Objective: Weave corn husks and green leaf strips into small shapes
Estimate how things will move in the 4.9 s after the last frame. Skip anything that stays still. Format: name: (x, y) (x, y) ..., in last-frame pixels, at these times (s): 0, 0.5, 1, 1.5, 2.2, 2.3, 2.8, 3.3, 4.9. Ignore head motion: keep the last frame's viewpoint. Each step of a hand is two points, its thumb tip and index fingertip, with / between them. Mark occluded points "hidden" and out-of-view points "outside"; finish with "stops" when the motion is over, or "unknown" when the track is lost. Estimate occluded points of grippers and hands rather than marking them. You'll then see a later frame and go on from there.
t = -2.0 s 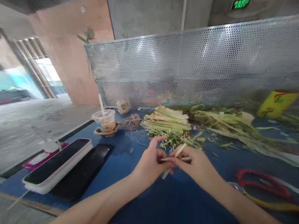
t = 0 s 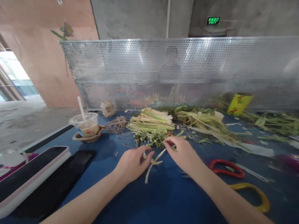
green leaf strip: hidden hidden hidden hidden (171, 120) (156, 129) (153, 137) (152, 135) hidden
left hand: (151, 153)/(150, 153) (152, 156)/(153, 158) (149, 154)/(150, 154) (144, 150)/(147, 153) (138, 140)/(140, 133) (138, 141)/(140, 131) (144, 144)/(145, 146) (140, 142)/(141, 142) (141, 143)/(144, 141)
right hand: (165, 144)/(162, 146) (171, 134)/(169, 136) (161, 125)/(163, 122) (165, 122)/(166, 122) (182, 124)/(183, 131) (172, 133)/(174, 140) (158, 129)/(159, 139) (157, 137)/(153, 135) (204, 127)/(204, 126)

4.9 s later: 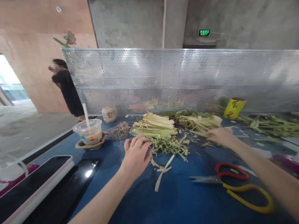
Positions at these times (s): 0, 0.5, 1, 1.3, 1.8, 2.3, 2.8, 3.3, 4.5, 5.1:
left hand: (148, 149)/(151, 146) (149, 149)/(151, 147) (144, 148)/(147, 145) (145, 149)/(146, 147) (147, 151)/(147, 151) (145, 150)/(145, 151) (145, 151)/(145, 153) (145, 151)/(144, 155) (146, 151)/(144, 157) (146, 152)/(145, 158)
right hand: (205, 130)/(205, 130) (210, 131)/(212, 132) unknown

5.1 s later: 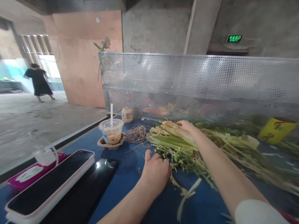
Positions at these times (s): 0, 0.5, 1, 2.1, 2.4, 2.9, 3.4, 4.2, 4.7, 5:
wide pale corn husk: (174, 126) (180, 112) (174, 124) (164, 146) (159, 141) (154, 138) (160, 143) (181, 164) (174, 156) (169, 150)
thin pale husk strip: hidden hidden hidden hidden hidden hidden hidden hidden (202, 151) (229, 166)
left hand: (167, 166)/(165, 171) (169, 166)/(165, 171) (167, 149)/(163, 144) (159, 149)/(161, 150) (154, 144)/(155, 145) (148, 142)/(150, 142) (154, 144)/(155, 143) (174, 160)/(174, 172) (167, 154)/(166, 165) (164, 152)/(165, 159)
right hand: (176, 126)/(176, 123) (181, 112)/(181, 109) (175, 122)/(173, 122) (171, 134)/(172, 126) (169, 148)/(169, 145) (165, 156)/(166, 159) (228, 135)/(222, 136) (191, 156)/(185, 159) (198, 160)/(196, 168) (234, 164)/(230, 172)

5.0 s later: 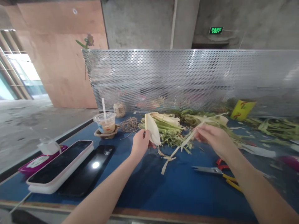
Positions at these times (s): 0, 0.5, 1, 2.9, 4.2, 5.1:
wide pale corn husk: (153, 130) (156, 132) (157, 133) (176, 147) (173, 144) (171, 143)
thin pale husk strip: (192, 134) (206, 137) stops
red and yellow scissors: (223, 172) (223, 172) hidden (205, 170) (197, 165) (196, 166)
left hand: (149, 132)/(150, 137) (154, 134)/(154, 137) (157, 135)/(155, 138) (171, 149)/(168, 152) (168, 147)/(167, 149) (168, 145)/(166, 146)
right hand: (193, 130)/(193, 137) (221, 135)/(218, 131) unknown

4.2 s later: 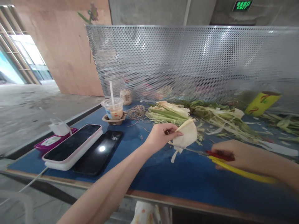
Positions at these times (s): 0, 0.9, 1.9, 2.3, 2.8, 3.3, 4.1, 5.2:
wide pale corn husk: (186, 134) (184, 132) (173, 120) (168, 118) (172, 121) (172, 122) (186, 135) (180, 147)
red and yellow scissors: (213, 156) (212, 157) (234, 159) (249, 160) stops
left hand: (180, 136)/(179, 138) (180, 134)/(177, 135) (171, 126)/(168, 129) (167, 123)/(163, 125) (170, 125)/(168, 127) (170, 126)/(168, 128) (180, 132)/(179, 135) (194, 149)/(192, 142)

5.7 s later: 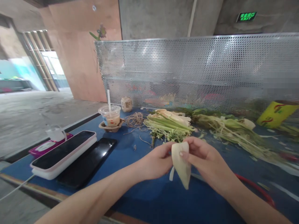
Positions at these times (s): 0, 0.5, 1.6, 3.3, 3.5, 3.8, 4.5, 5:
wide pale corn husk: (181, 163) (183, 175) (185, 182) (180, 158) (175, 156) (179, 169) (179, 175) (182, 177)
torn pale husk piece: hidden hidden hidden hidden (229, 165) (212, 173) hidden hidden
left hand: (181, 161)/(184, 166) (179, 152)/(176, 154) (176, 158)/(178, 162) (173, 142)/(169, 143) (173, 144)/(169, 147) (182, 151)/(174, 147) (179, 153)/(174, 153) (180, 155)/(175, 160)
right hand: (178, 153)/(179, 149) (180, 152)/(181, 156) (183, 155)/(181, 161) unknown

